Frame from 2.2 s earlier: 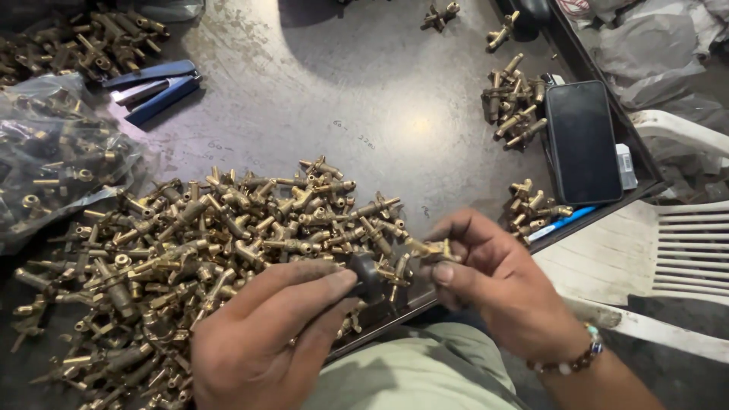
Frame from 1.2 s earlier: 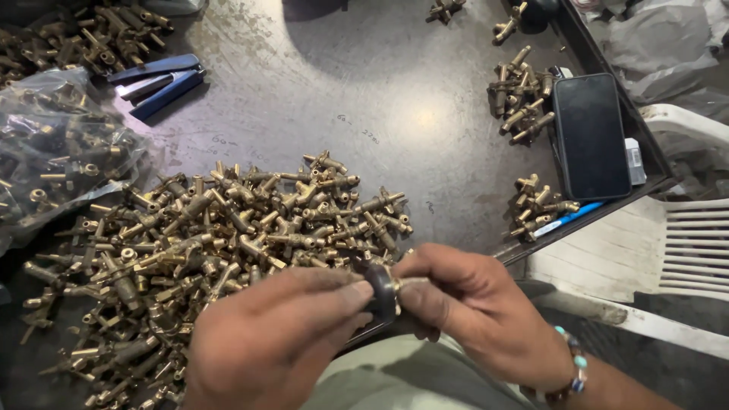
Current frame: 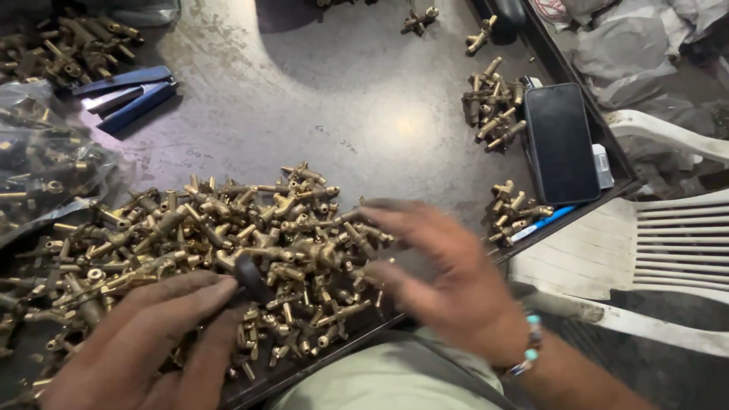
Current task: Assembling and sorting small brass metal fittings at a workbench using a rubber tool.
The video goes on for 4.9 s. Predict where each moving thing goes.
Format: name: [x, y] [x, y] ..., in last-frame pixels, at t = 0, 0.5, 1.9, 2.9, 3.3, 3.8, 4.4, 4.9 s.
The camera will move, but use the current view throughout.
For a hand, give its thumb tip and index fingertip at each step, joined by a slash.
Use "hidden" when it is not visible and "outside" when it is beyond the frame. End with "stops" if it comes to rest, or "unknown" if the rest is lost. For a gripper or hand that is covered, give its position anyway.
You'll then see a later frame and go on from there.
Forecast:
black round rubber knob tool: [252, 279] [288, 276] [356, 310] [332, 309] [246, 289] [225, 283] [337, 291] [357, 306]
brass valve fitting: [503, 194] [485, 187] [375, 306] [353, 302] hidden hidden hidden hidden
brass valve fitting: [509, 210] [509, 210] [509, 210] [509, 210] [509, 210] [469, 221] [364, 290] [373, 305]
left hand: [237, 304]/[222, 284] [273, 301]/[261, 275] [339, 339]/[337, 309] [308, 334]/[312, 318] [234, 315]/[225, 288] [211, 310]/[192, 284] [321, 313]/[314, 286] [335, 327]/[340, 302]
right hand: [368, 275]/[362, 214] [499, 195]/[499, 181] [390, 316]/[383, 295] [366, 293]/[359, 308] [453, 229]/[468, 186] [478, 203]/[483, 199] [402, 274]/[384, 270] [391, 286]/[378, 301]

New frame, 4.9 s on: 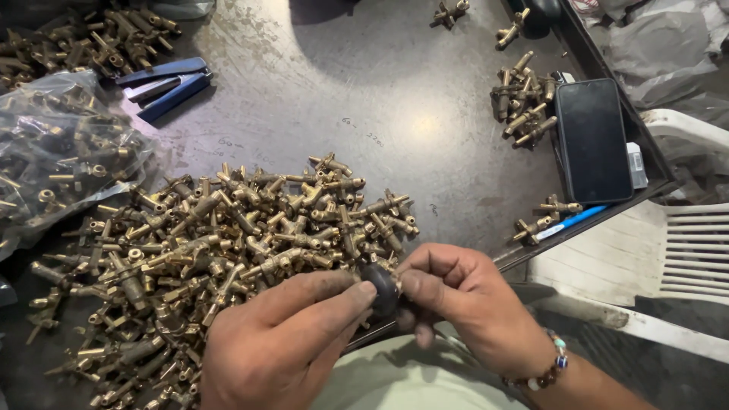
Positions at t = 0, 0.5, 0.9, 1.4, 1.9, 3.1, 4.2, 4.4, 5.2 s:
black round rubber knob tool: [380, 290] [350, 308] [358, 289] [284, 262] [312, 271] [366, 278] [392, 294] [374, 297] [323, 277]
brass valve fitting: [401, 285] [370, 303] [380, 287] hidden hidden hidden hidden hidden hidden
brass valve fitting: [529, 230] [529, 230] [529, 230] [529, 230] [511, 237] [458, 222] [417, 283] [406, 295] [361, 267]
left hand: [358, 310]/[364, 286] [327, 312]/[340, 299] [335, 312]/[339, 295] [264, 286]/[254, 264] [294, 292]/[289, 266] [348, 301]/[342, 275] [374, 319]/[375, 298] [354, 313]/[353, 288] [305, 306]/[306, 286]
right hand: [411, 275]/[398, 290] [386, 329]/[382, 296] [392, 271]/[385, 287] [412, 271]/[410, 202] [509, 222]/[513, 216] [472, 236]/[466, 214] [419, 290]/[404, 289] [408, 310]/[401, 287] [389, 262]/[376, 268]

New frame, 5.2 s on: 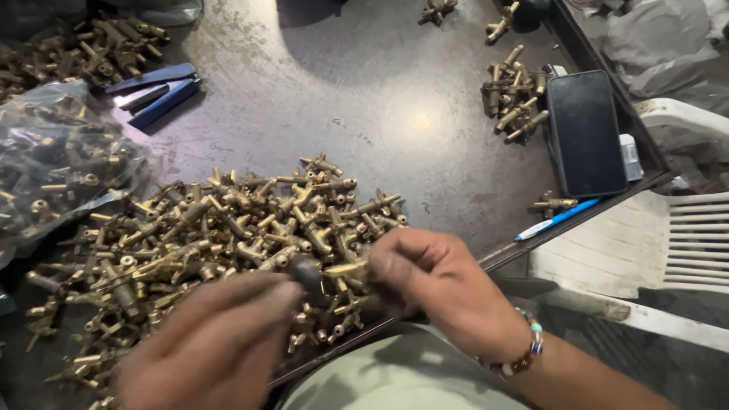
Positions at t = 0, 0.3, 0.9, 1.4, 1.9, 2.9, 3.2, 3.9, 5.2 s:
black round rubber knob tool: [308, 281] [254, 269] [290, 272] [344, 284] [374, 286] [367, 309] [367, 315] [369, 308] [367, 303]
brass valve fitting: [552, 205] [552, 205] [507, 201] [460, 219] [404, 277] [394, 299] [391, 310] [397, 301] [389, 296]
left hand: [291, 311]/[290, 291] [240, 302]/[231, 275] [272, 301]/[266, 276] [330, 308]/[323, 283] [359, 309]/[357, 286] [345, 333]/[345, 308] [342, 344]/[344, 318] [352, 334]/[347, 302] [340, 321]/[343, 303]
right hand: [376, 264]/[365, 270] [450, 244]/[450, 188] [522, 204]/[531, 197] [489, 223]/[476, 205] [425, 262]/[413, 280] [396, 307]/[391, 306] [398, 312]/[391, 316] [405, 307]/[394, 300] [401, 298]/[387, 295]

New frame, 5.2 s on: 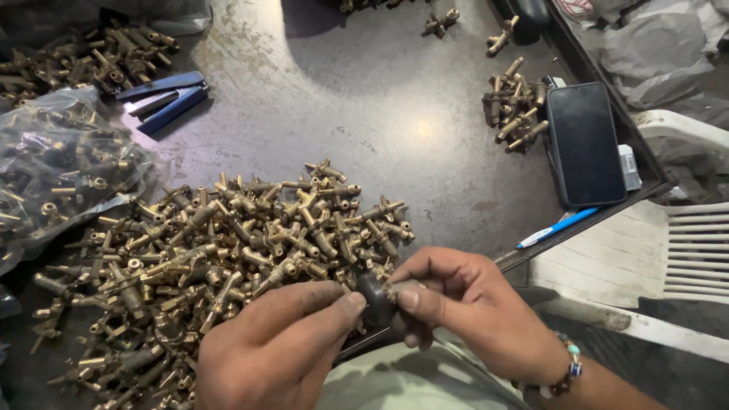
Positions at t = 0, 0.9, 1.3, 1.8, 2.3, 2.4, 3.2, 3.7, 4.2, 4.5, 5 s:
black round rubber knob tool: [374, 300] [308, 271] [338, 277] [393, 284] [386, 298] [385, 298] [373, 296] [286, 263] [272, 267] [249, 271] [331, 274]
brass valve fitting: hidden [518, 129] [469, 188] [420, 280] [407, 294] [406, 295] [392, 291] hidden hidden hidden hidden
brass valve fitting: hidden [516, 108] [474, 152] [474, 152] [474, 152] [474, 152] [474, 152] [474, 152] [498, 170] [474, 194] [402, 256]
left hand: [347, 317]/[350, 300] [290, 298]/[284, 268] [324, 298]/[316, 275] [373, 307]/[370, 277] [371, 322]/[365, 295] [373, 324]/[365, 299] [351, 316]/[351, 283] [276, 287]/[273, 256] [256, 290]/[246, 261] [235, 295]/[221, 266] [315, 296]/[305, 270]
right hand: [406, 297]/[392, 294] [525, 144]/[523, 116] [478, 201]/[491, 185] [443, 287]/[424, 284] [423, 306]/[418, 286] [419, 306]/[413, 283] [401, 294]/[391, 293] [457, 151]/[470, 130] [479, 164]/[496, 160] [496, 177]/[479, 175] [442, 249]/[413, 237]

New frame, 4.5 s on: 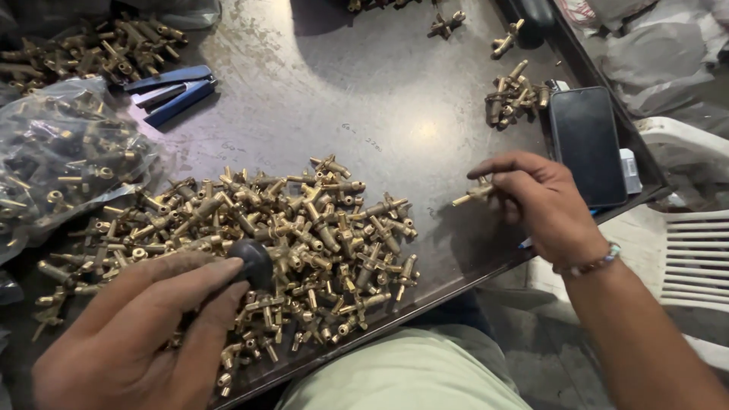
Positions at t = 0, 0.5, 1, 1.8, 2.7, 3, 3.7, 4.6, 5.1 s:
black round rubber knob tool: [251, 263] [333, 268] [353, 273] [360, 276] [362, 279] [375, 299] [358, 301] [310, 264] [326, 263]
brass valve fitting: [476, 192] [405, 248] [388, 250] [396, 256] [397, 277] [403, 290] [376, 300] hidden hidden
left hand: [236, 286]/[223, 257] [316, 289]/[307, 263] [337, 295]/[330, 273] [342, 301]/[333, 273] [343, 304]/[337, 276] [349, 327]/[355, 302] [333, 313]/[342, 290] [294, 293]/[290, 262] [312, 283]/[308, 262]
right hand: [497, 178]/[480, 175] [443, 247]/[414, 234] [415, 245]/[401, 252] [416, 262]/[401, 248] [405, 292]/[407, 269] [405, 303]/[398, 296] [390, 321]/[390, 291] [493, 109]/[528, 58] [451, 184]/[446, 142]

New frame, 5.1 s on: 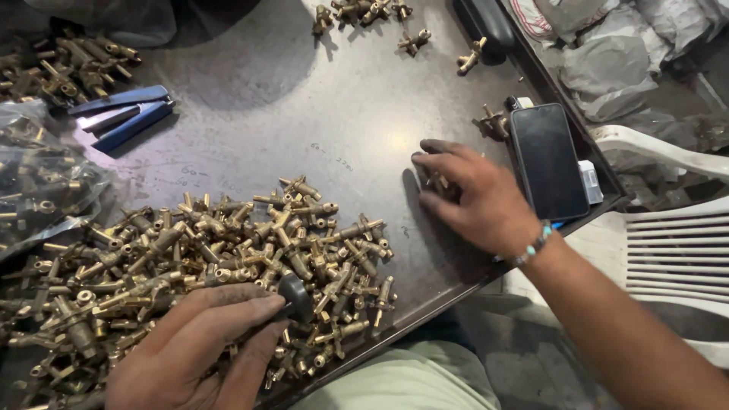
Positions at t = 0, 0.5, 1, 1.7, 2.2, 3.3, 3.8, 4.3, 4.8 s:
black round rubber knob tool: [295, 298] [306, 308] [350, 305] [342, 309] [352, 303] [338, 321] [251, 292] [273, 299] [336, 297]
brass valve fitting: hidden [450, 231] [397, 269] [376, 294] [380, 296] [361, 315] hidden hidden hidden
brass valve fitting: [436, 180] [428, 199] [428, 199] [428, 199] [428, 199] [428, 199] [428, 199] [404, 241] [370, 289]
left hand: [280, 321]/[275, 298] [290, 331]/[283, 307] [336, 334]/[329, 306] [326, 334]/[319, 309] [331, 330]/[331, 304] [319, 343]/[311, 312] [242, 318]/[233, 292] [263, 328]/[254, 302] [317, 321]/[314, 295]
right hand: [423, 203]/[417, 161] [436, 238]/[446, 227] [415, 259]/[398, 260] [399, 287]/[374, 275] [403, 288]/[390, 289] [373, 313]/[365, 301] [410, 193]/[422, 166] [427, 223]/[411, 222] [393, 276]/[382, 280]

